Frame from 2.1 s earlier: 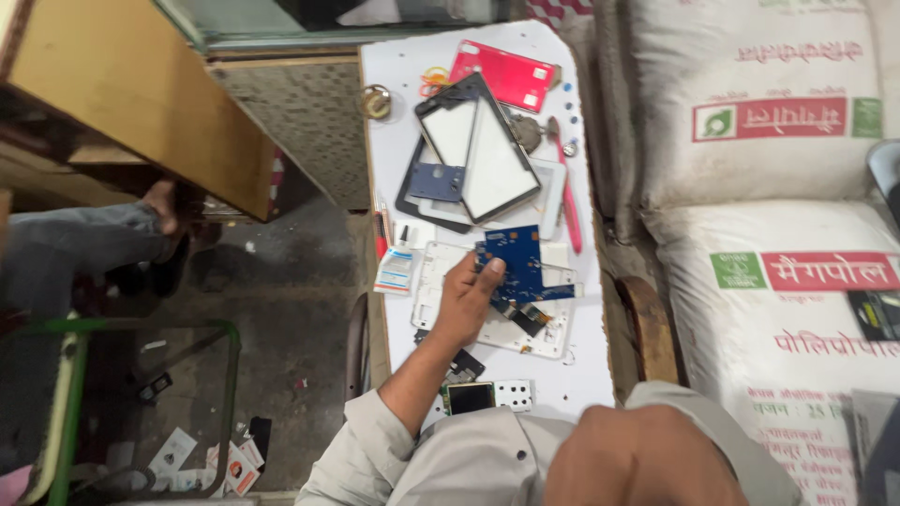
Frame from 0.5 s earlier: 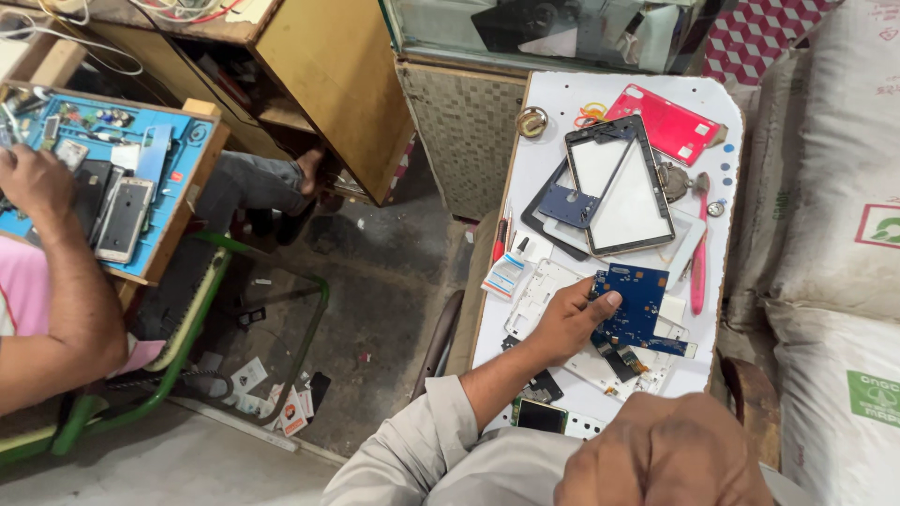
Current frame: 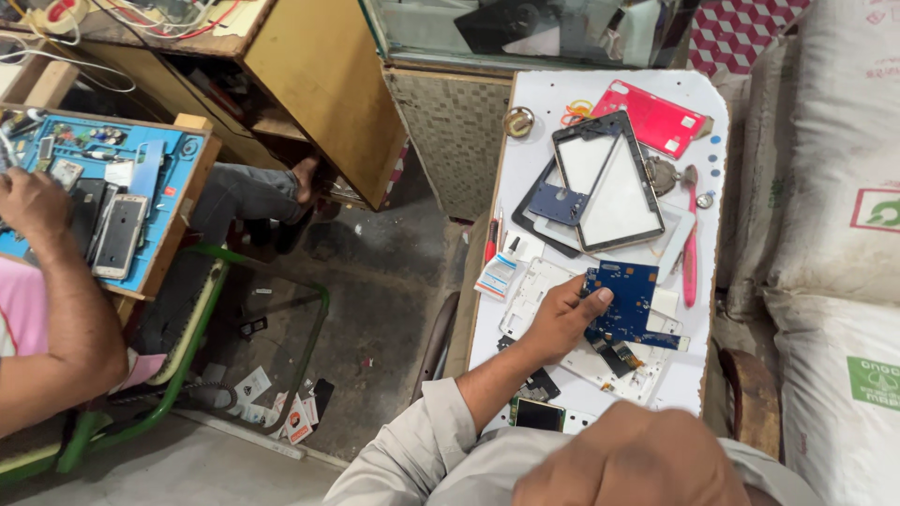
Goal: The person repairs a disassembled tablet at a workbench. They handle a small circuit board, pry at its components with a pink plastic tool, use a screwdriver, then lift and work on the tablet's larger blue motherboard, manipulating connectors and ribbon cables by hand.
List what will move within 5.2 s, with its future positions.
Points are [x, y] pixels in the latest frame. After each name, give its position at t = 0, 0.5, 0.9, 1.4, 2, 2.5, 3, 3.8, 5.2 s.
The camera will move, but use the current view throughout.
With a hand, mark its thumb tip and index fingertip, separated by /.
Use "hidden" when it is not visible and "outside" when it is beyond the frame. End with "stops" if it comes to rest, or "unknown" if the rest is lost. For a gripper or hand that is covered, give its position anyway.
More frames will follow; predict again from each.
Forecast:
blue tablet motherboard with ribbon cable: [624, 299] [625, 303] [624, 298] [620, 281] [626, 283] stops
left hand: [605, 291]/[619, 294] [606, 295]/[618, 297] [606, 291]/[621, 290] [601, 279]/[616, 270] [611, 287]/[621, 279] stops

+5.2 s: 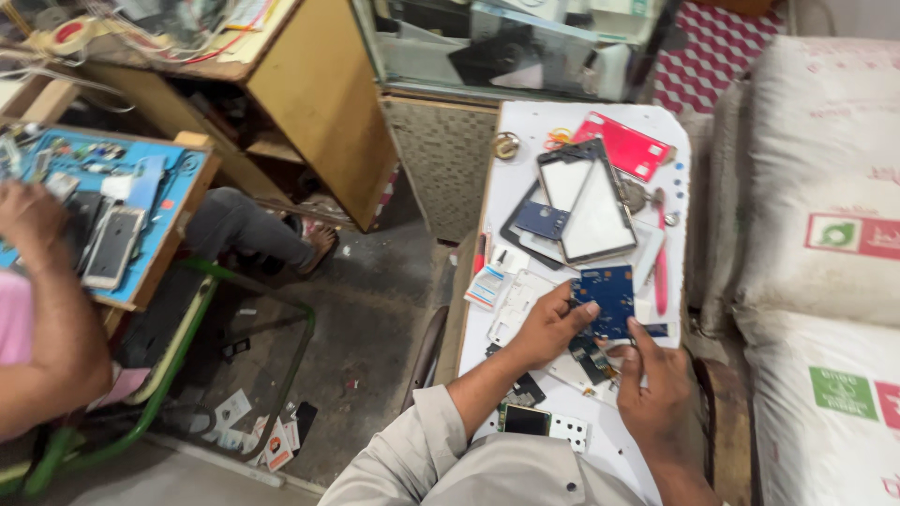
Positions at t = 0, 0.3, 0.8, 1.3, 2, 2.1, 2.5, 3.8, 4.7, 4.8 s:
blue tablet motherboard with ribbon cable: [606, 302] [603, 305] [599, 318] stops
left hand: [595, 305]/[603, 294] [592, 309]/[599, 297] [583, 328]/[588, 315] [587, 331]/[588, 308] stops
right hand: [632, 350]/[635, 320] [636, 350]/[640, 322] [640, 371]/[647, 340] [638, 369]/[647, 343] [638, 370]/[637, 344] [642, 367]/[641, 343] [650, 374]/[641, 341] [657, 375]/[646, 356] [652, 367]/[647, 352] [649, 368]/[645, 354]

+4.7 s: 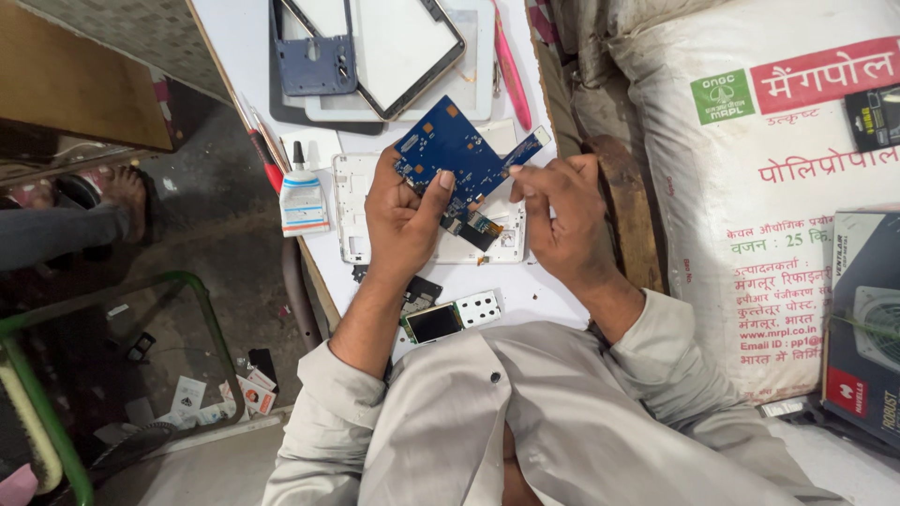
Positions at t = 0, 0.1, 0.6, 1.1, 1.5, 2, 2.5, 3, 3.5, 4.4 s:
left hand: [445, 175]/[428, 145] [444, 173]/[429, 144] [444, 171]/[427, 143] [445, 173]/[428, 153] [443, 176]/[424, 170] [442, 173]/[422, 169] [438, 171]/[421, 164] [437, 173]/[420, 166] [435, 168]/[415, 156] [436, 168]/[417, 159]
right hand: [526, 183]/[513, 172] [523, 186]/[512, 174] [517, 187]/[510, 174] [501, 188]/[502, 184] [502, 185]/[503, 185] [500, 183]/[501, 181] stops

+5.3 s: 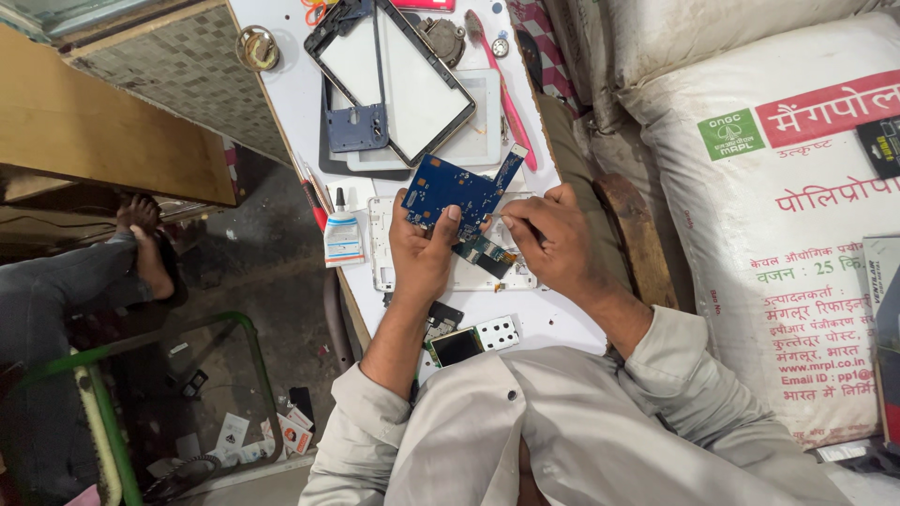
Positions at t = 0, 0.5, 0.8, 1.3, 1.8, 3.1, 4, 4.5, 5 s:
blue tablet motherboard with ribbon cable: [451, 197] [450, 198] [452, 199] [452, 196] [455, 193] [460, 172] stops
left hand: [454, 208]/[438, 197] [452, 207]/[437, 197] [453, 207]/[439, 199] [456, 205]/[441, 196] [457, 201]/[440, 191] [461, 189]/[445, 162] stops
right hand: [504, 219]/[505, 215] [502, 219]/[504, 217] [499, 224]/[501, 219] [504, 220]/[503, 217] [504, 217]/[503, 213] [501, 205]/[501, 199] stops

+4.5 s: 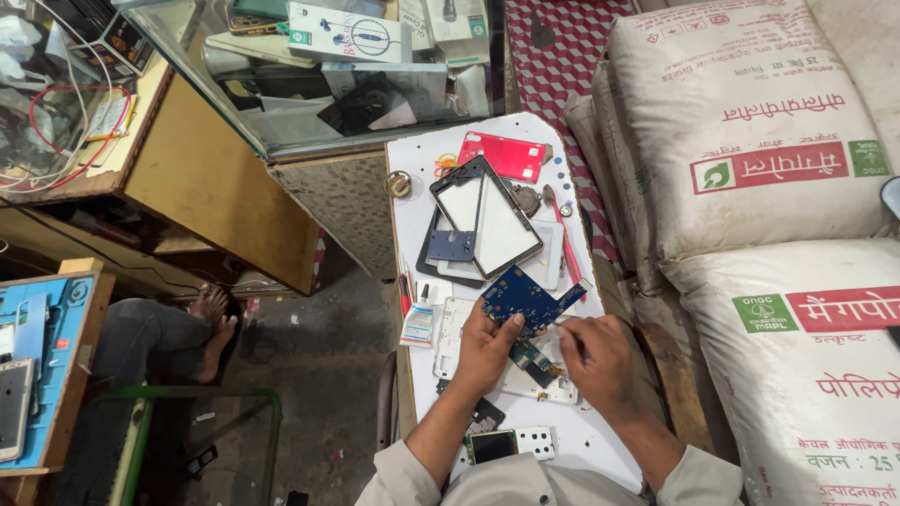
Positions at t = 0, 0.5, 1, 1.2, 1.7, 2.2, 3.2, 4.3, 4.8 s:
blue tablet motherboard with ribbon cable: [520, 302] [520, 301] [520, 299] [521, 298] [531, 306] [532, 309] [516, 314] [481, 329] [488, 331]
left hand: [519, 317]/[514, 297] [519, 316]/[513, 294] [519, 314]/[514, 292] [520, 313]/[514, 291] [526, 312]/[525, 307] [528, 318]/[518, 321] [521, 322]/[502, 308] [497, 342]/[470, 312] [506, 342]/[476, 316]
right hand: [558, 334]/[559, 329] [555, 332]/[556, 327] [555, 332]/[556, 326] [555, 332]/[557, 327] [559, 326]/[562, 320] [560, 322]/[570, 293] [545, 349]/[539, 331] [765, 343]/[781, 336] unknown

